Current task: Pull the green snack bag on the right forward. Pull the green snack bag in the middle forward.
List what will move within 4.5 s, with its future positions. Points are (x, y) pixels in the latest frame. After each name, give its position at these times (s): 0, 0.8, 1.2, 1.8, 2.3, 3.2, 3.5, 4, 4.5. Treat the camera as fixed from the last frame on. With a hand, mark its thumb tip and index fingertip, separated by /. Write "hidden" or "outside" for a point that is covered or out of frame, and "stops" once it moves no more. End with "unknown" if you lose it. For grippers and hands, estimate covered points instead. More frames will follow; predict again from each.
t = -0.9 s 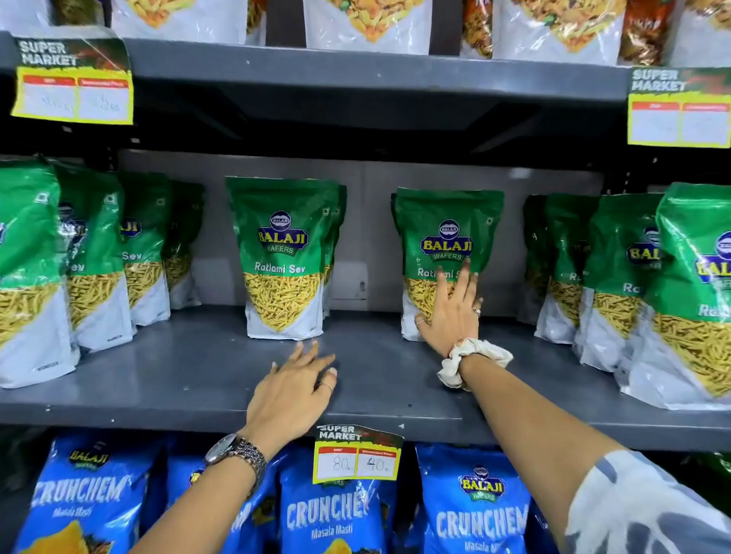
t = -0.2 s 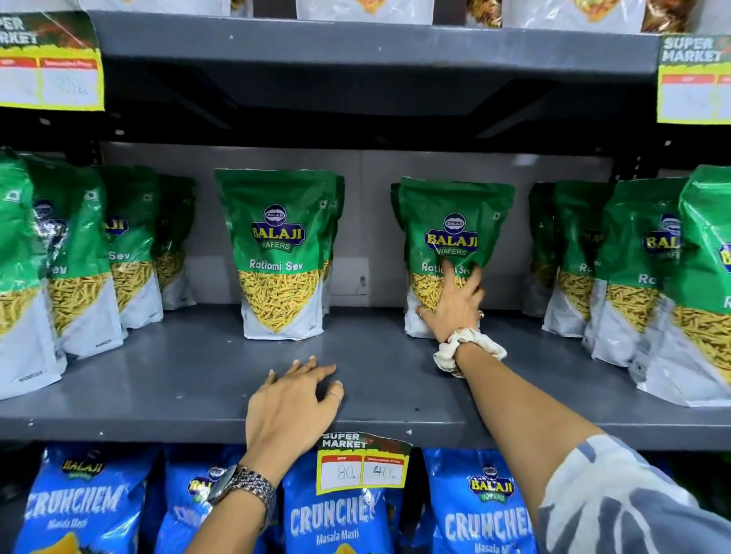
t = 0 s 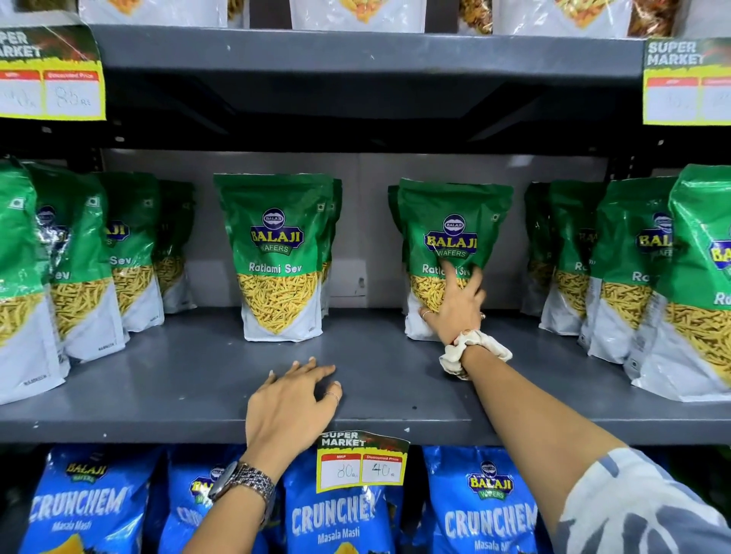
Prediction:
green Balaji Ratlami Sev bag: (452, 259) (494, 277) (503, 280) (506, 280) (508, 283) (485, 279) stops
left hand: (337, 377)/(336, 357) (339, 389)/(340, 363) (340, 387)/(341, 363) (340, 387)/(342, 363) (332, 397)/(338, 372) (141, 389)/(175, 365) (130, 392)/(175, 365) stops
right hand: (421, 312)/(441, 264) (458, 347)/(487, 277) (463, 354)/(494, 282) (465, 355)/(496, 283) (451, 343)/(480, 288) (249, 307)/(276, 257) (231, 304)/(276, 251) (239, 305)/(274, 252) (227, 334)/(260, 259)

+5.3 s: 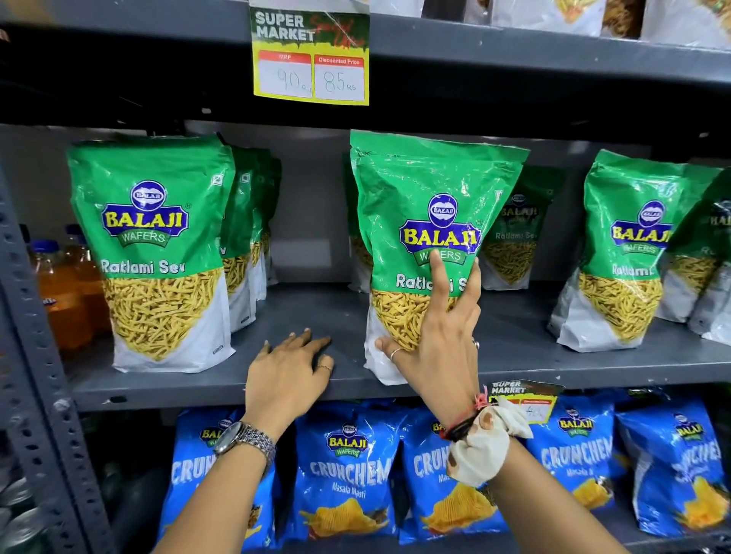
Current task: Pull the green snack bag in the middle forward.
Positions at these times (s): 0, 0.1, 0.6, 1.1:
right hand: (380, 336)/(434, 252) (378, 337)/(434, 253) (374, 344)/(441, 265) (377, 346)/(406, 279)

